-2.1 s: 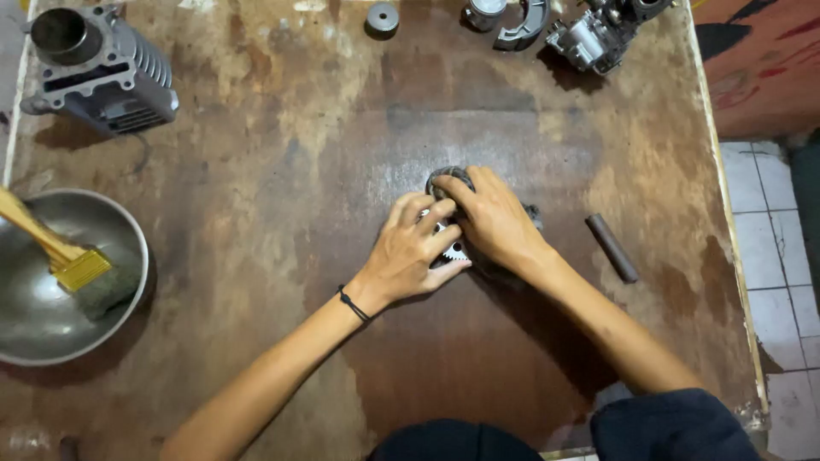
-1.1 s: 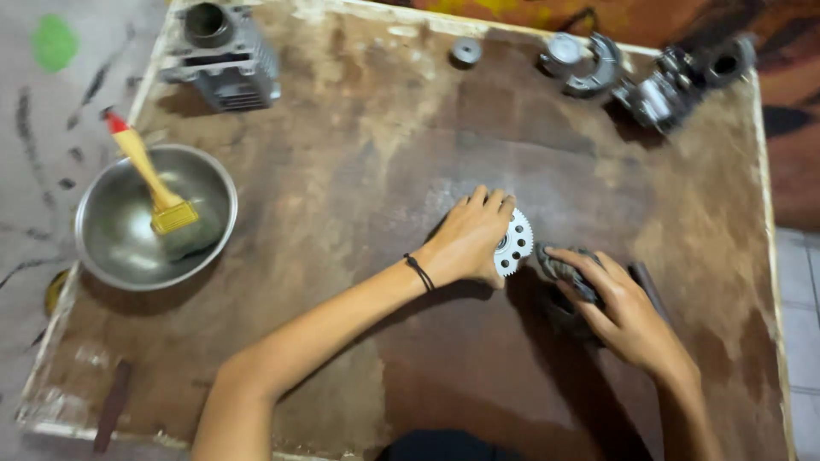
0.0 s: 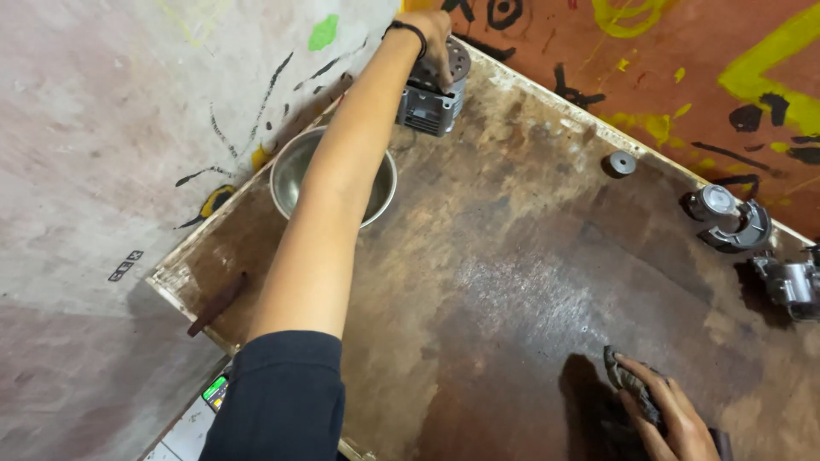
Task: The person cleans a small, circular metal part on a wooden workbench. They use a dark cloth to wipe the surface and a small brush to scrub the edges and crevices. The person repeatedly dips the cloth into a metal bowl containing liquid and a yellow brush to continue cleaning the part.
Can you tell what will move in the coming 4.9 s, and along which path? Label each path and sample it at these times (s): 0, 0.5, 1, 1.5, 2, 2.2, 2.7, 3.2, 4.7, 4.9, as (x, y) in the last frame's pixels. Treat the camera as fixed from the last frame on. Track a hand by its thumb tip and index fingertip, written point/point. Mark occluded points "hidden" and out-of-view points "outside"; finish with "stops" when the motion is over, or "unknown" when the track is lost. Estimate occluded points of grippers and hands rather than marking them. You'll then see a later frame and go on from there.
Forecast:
round metal gear with holes: (442, 61) (433, 42) stops
dark gray cloth: (634, 389) (624, 411) (618, 424) (641, 431) (649, 327) (627, 339) (631, 338) (630, 305) (624, 332) (645, 321)
small silver piston: (711, 202) (711, 202) (711, 202) (756, 187) (640, 307) (644, 302) (632, 295) stops
right hand: (627, 401)/(625, 360) (619, 422)/(617, 379) (609, 451)/(611, 400) (631, 450)/(635, 399) (633, 339)/(652, 305) (616, 362)/(624, 317) (623, 357)/(633, 322) (624, 337)/(635, 300) (617, 350)/(623, 312) (632, 341)/(640, 307)

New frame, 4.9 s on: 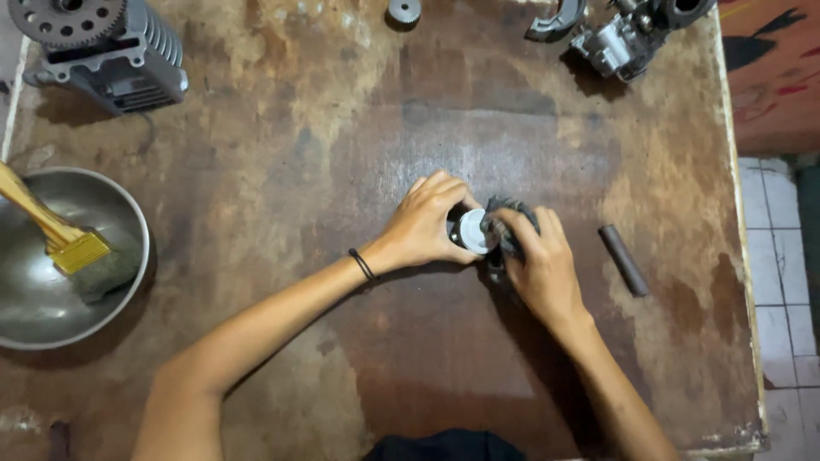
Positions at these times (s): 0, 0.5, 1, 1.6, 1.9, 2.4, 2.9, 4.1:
dark gray cloth: (507, 228) (508, 263) (509, 238) (585, 267) (585, 269) (573, 258) (498, 241) (489, 250)
right hand: (507, 252)/(497, 219) (508, 280)/(500, 238) (505, 251)/(503, 209) (618, 215)/(623, 214) (691, 198)/(640, 241) (619, 201)/(587, 211) (492, 262)/(497, 222) (494, 258)/(488, 224)

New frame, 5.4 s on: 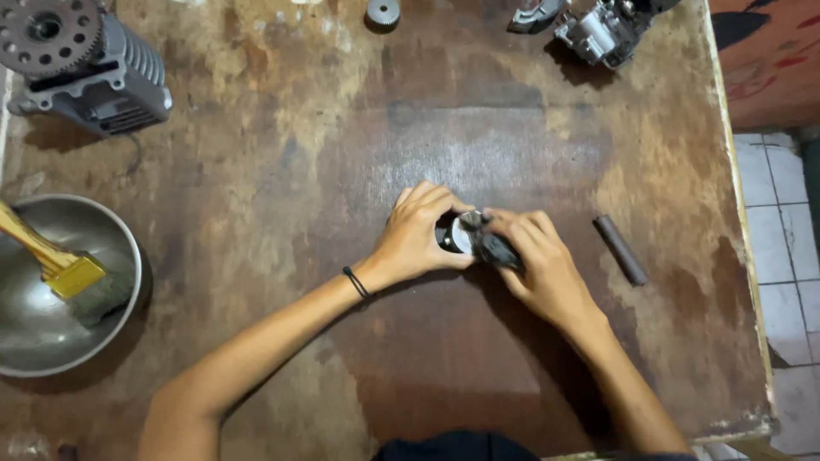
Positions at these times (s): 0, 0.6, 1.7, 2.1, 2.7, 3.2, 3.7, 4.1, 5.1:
dark gray cloth: (493, 243) (475, 259) outside (81, 274) (61, 275) outside (329, 322) (570, 215) (656, 162)
small silver piston: (460, 232) (464, 225) (472, 249) stops
yellow brush with red tip: (55, 261) (55, 261) (46, 252) (70, 178) (81, 188) (79, 300) (117, 297) stops
left hand: (467, 258)/(465, 217) (463, 263)/(464, 201) outside (49, 283)/(33, 262) (57, 290)/(29, 239) outside (214, 335)/(291, 296) (505, 266)/(546, 210) (648, 176)/(640, 171)
right hand: (501, 271)/(488, 232) (475, 276)/(471, 236) (72, 223)/(49, 200) (88, 255)/(133, 218) (103, 247)/(136, 234) (94, 302)/(92, 275) (364, 336)/(323, 290) (568, 258)/(540, 221) (684, 132)/(691, 148)

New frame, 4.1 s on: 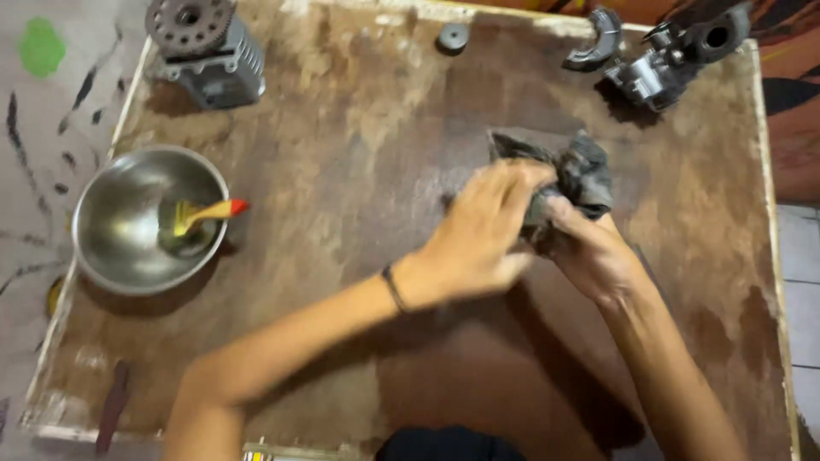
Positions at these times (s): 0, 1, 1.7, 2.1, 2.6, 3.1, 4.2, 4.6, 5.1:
dark gray cloth: (564, 179) (660, 160) (656, 172) (653, 178) (661, 166) (656, 160) (456, 226) (455, 236) (479, 239)
small silver piston: (483, 227) (483, 227) (483, 227) (483, 227) (483, 227) (483, 227) (465, 228) (459, 228) (458, 241)
left hand: (506, 224)/(539, 165) (655, 177)/(648, 172) (660, 172)/(658, 164) (633, 183)/(634, 176) (659, 178)/(643, 175) (624, 150)/(642, 153) (460, 245)/(456, 211) (460, 248)/(459, 218) (465, 264)/(458, 225)
right hand: (563, 220)/(542, 192) (682, 129)/(689, 143) (624, 208)/(649, 209) (663, 178)/(677, 181) (690, 132)/(696, 152) (606, 192)/(670, 130) (463, 236)/(468, 213) (465, 245)/(464, 222) (471, 254)/(472, 231)

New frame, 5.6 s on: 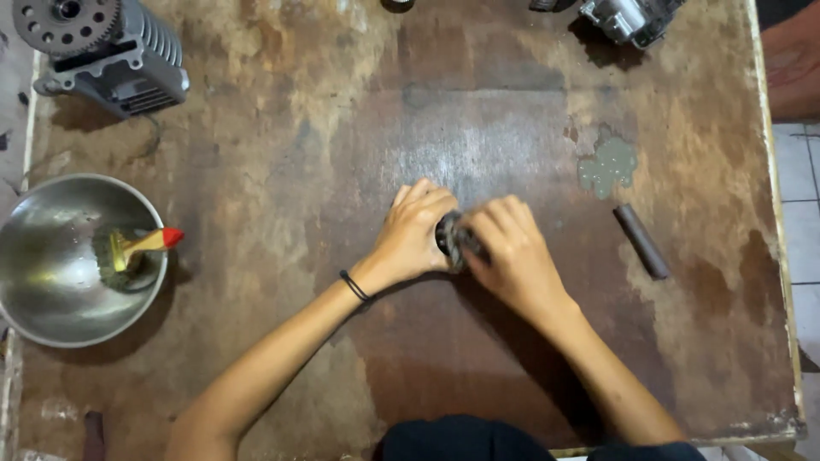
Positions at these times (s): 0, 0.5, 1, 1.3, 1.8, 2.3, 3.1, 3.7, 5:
dark gray cloth: (461, 238) (469, 257) (484, 238) (465, 260) (477, 231) (460, 246) (477, 257) (497, 249) (488, 265)
right hand: (467, 243)/(470, 221) (470, 266)/(468, 241) (478, 253)/(477, 228) (467, 263)/(467, 240) (477, 247)/(475, 222) (466, 249)/(467, 227) (473, 258)/(476, 236) (489, 286)/(489, 230) (475, 304)/(467, 250)

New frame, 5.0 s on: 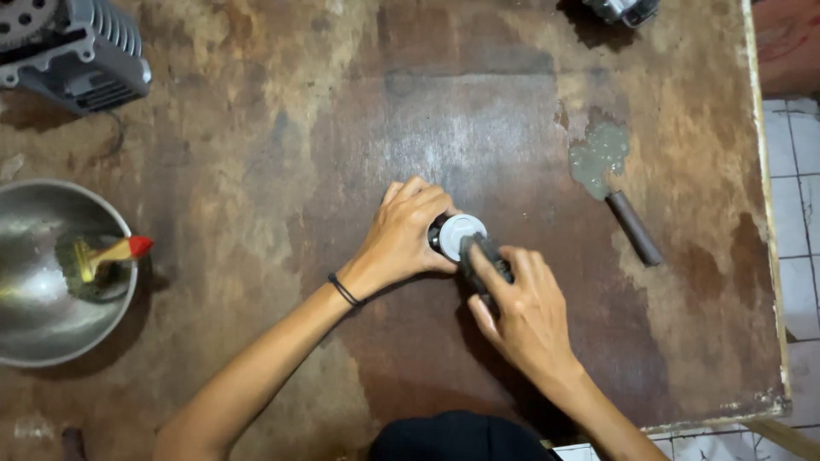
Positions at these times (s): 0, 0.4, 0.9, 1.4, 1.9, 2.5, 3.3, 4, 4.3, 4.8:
dark gray cloth: (483, 266) (467, 265) (464, 264) (481, 268) (485, 267) (481, 259) (493, 241) (481, 274) (488, 267) (494, 248)
right hand: (469, 305)/(461, 251) (462, 304)/(453, 248) (460, 302)/(455, 239) (467, 299)/(485, 234) (474, 303)/(486, 237) (455, 280)/(483, 224) (488, 290)/(476, 241) (480, 302)/(464, 256) (487, 298)/(477, 247) (488, 281)/(481, 226)

